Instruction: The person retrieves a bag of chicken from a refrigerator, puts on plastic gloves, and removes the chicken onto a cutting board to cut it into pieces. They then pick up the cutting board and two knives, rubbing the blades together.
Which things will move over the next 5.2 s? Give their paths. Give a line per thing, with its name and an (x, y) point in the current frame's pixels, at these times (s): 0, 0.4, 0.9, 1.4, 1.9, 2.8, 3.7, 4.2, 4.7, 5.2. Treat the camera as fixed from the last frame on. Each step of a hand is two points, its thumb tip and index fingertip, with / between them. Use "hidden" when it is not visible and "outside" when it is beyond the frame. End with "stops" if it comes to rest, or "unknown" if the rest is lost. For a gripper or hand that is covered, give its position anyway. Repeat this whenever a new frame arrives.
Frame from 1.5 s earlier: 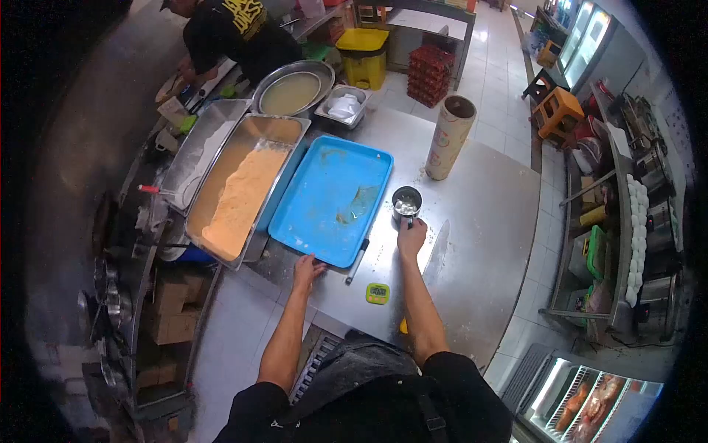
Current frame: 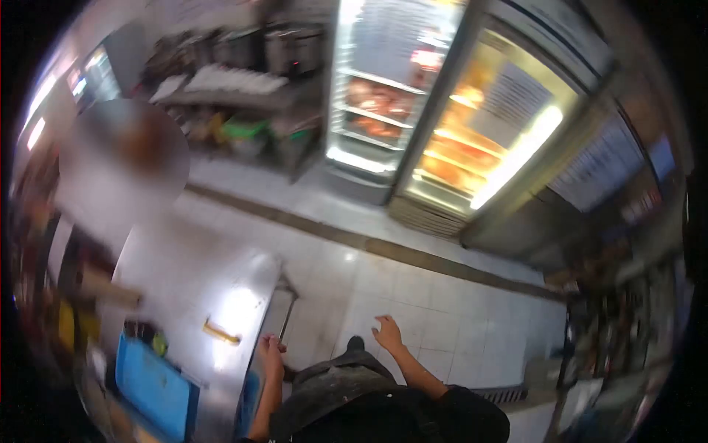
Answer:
upper steel fridge door with whiteboard chart: (597, 166) (597, 166) (597, 166) (597, 166) (586, 192) (604, 211) (551, 188) (603, 198) (598, 166) (581, 195)
lower steel fridge door: (537, 227) (537, 227) (537, 227) (537, 227) (537, 227) (537, 227) (535, 227) (531, 233) (529, 249) (523, 255)
left hand: (275, 334)/(276, 334) (440, 258)/(439, 259) (523, 252)/(519, 256) (571, 250)/(567, 252) (601, 217)/(595, 207) (592, 275)/(590, 273) (556, 313)/(550, 307) (589, 285)/(580, 278) (599, 244)/(590, 231) (570, 266)/(565, 257)
right hand: (378, 323)/(381, 312) (442, 347)/(443, 348) (443, 363)/(441, 363) (477, 373)/(471, 372) (537, 361)/(534, 361) (576, 307)/(576, 309) (570, 230)/(576, 230) (567, 247)/(572, 248) (567, 276)/(568, 268) (564, 299)/(559, 295)

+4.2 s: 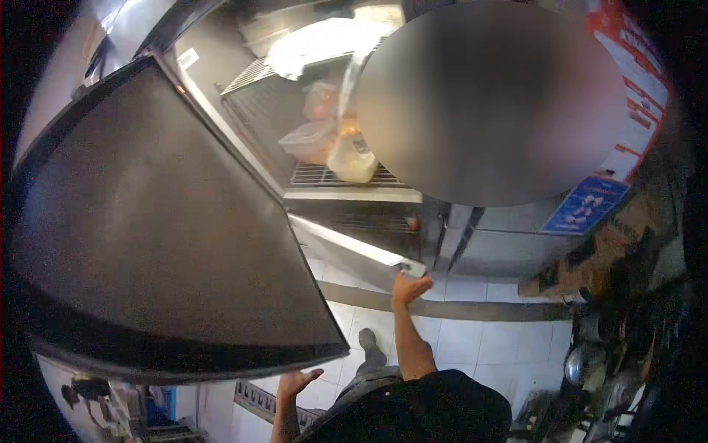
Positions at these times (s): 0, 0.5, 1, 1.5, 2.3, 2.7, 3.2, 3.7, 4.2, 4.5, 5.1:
upper steel fridge door with whiteboard chart: (166, 233) (263, 122) (306, 111) stops
lower steel fridge door: (354, 253) (337, 279) (329, 290) (275, 321) (281, 297) (285, 294) (317, 290) (362, 237) stops
clear plastic bag of chicken with orange print: hidden hidden hidden hidden (422, 211) (399, 238) (350, 282) (299, 291) (240, 327) (213, 345) (191, 349)
left hand: (326, 372)/(309, 350) (417, 274)/(396, 244) (335, 320)/(303, 306) (250, 345)/(238, 329) (241, 330)/(227, 320) (241, 341)/(232, 330) (308, 339)/(292, 335) (303, 321)/(291, 302) (262, 356)/(246, 338) (234, 369)/(220, 358) (204, 364)/(195, 357)
right hand: (406, 270)/(429, 270) (382, 331)/(393, 315) (364, 370)/(361, 359) (347, 309)/(345, 301) (419, 192)/(432, 193) (411, 231)/(415, 229) (364, 263)/(364, 269) (312, 270)/(316, 276) (258, 346)/(251, 328) (229, 359)/(224, 346) (208, 355)/(204, 348)

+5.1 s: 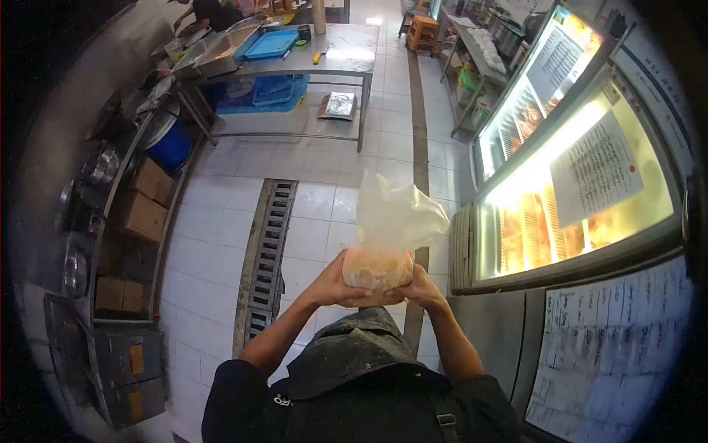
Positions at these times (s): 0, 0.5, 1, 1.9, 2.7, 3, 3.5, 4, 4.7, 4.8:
clear plastic bag of chicken with orange print: (382, 249) (380, 170) (330, 100) (286, 46) (269, 18) (271, 16) (271, 12) (276, 7) (265, 21) (265, 23)
left hand: (373, 296)/(367, 252) (382, 210)/(369, 176) (329, 116)/(324, 109) (292, 52)/(284, 52) (271, 23)/(268, 24) (270, 21)/(270, 22) (270, 15)/(268, 14) (266, 11)/(269, 14) (264, 24)/(265, 23) (265, 26)/(265, 26)
right hand: (389, 296)/(388, 267) (391, 204)/(386, 186) (340, 116)/(341, 111) (301, 52)/(300, 53) (274, 19)/(282, 21) (274, 18)/(284, 16) (276, 15)/(285, 16) (276, 12)/(284, 8) (269, 23)/(273, 23) (267, 25)/(273, 24)

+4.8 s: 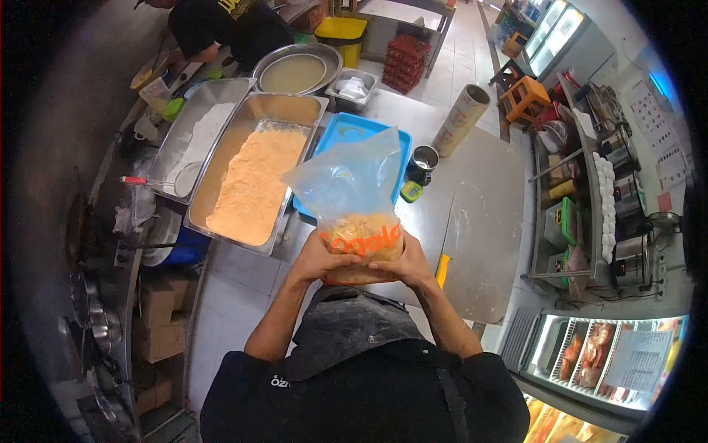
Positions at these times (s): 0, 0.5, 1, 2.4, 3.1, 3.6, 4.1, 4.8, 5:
clear plastic bag of chicken with orange print: (357, 221) (364, 225) (374, 236) (363, 211) (355, 206) (336, 187) (337, 187) hidden hidden
left hand: (363, 262)/(358, 227) (359, 263)/(360, 233) (365, 272)/(363, 243) (346, 258)/(350, 241) (341, 241)/(345, 220) (340, 222)/(324, 203) (324, 382)/(324, 383) outside/(379, 439) outside
right hand: (373, 268)/(379, 226) (376, 269)/(387, 227) (390, 270)/(391, 254) (377, 259)/(377, 243) (374, 210)/(378, 195) (352, 182)/(352, 172) (326, 172)/(320, 167) (296, 400)/(295, 401) (307, 436)/(307, 436)

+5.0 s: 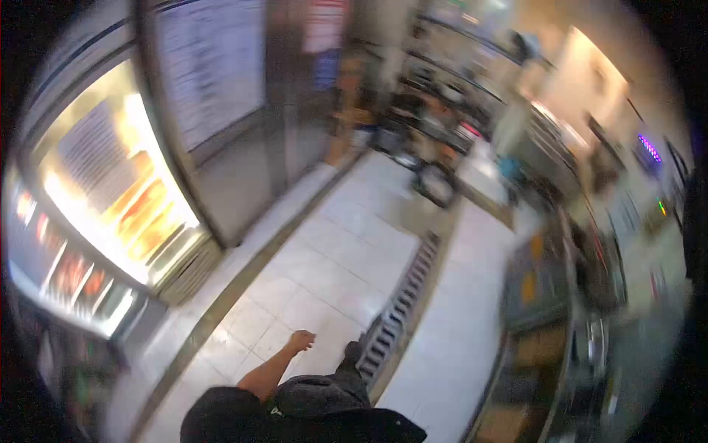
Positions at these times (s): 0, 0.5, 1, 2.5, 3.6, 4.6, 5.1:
white stained cutting board: hidden hidden (493, 84) (496, 93) (510, 197) (311, 435) outside
left hand: (317, 341)/(319, 339) (316, 286)/(317, 290) (342, 201)/(344, 206) (494, 102)/(494, 97) (492, 196)/(491, 198) outside/(345, 438) outside
right hand: (388, 385)/(388, 382) (416, 304)/(417, 306) (420, 250)/(417, 253) (365, 199)/(364, 201) (380, 276)/(379, 279) (282, 399)/(288, 400) outside

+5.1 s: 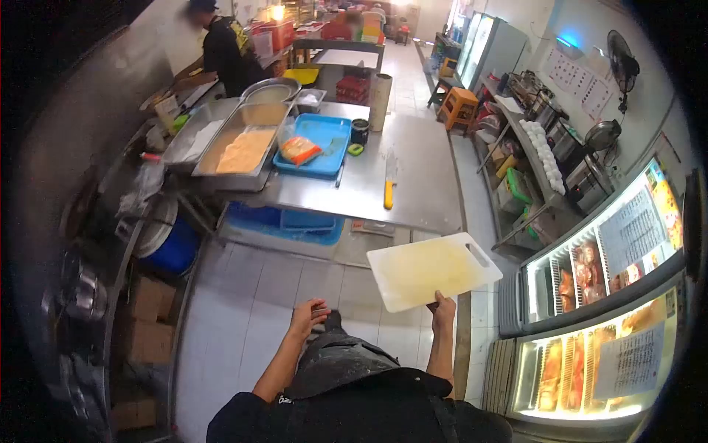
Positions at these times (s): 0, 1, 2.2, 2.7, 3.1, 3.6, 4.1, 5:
white stained cutting board: (431, 271) (400, 200) (394, 195) stops
clear plastic glove: hidden hidden (312, 99) (303, 64) (347, 153) (365, 151) (386, 145) (340, 152)
clear plastic glove: hidden hidden hidden hidden hidden hidden (395, 149) (402, 188)
left hand: (316, 298)/(326, 301) (339, 165)/(344, 170) (310, 96)/(309, 98) (306, 72)/(305, 76) (339, 145)/(345, 148) (347, 147)/(344, 150) (384, 146)/(378, 138) (326, 147)/(332, 146)
right hand: (439, 291)/(434, 292) (403, 216)/(400, 217) (386, 195)/(390, 204) (373, 207)/(379, 216) (361, 153)/(359, 155) (383, 142)/(381, 147) (396, 138)/(397, 137) (404, 177)/(414, 180)

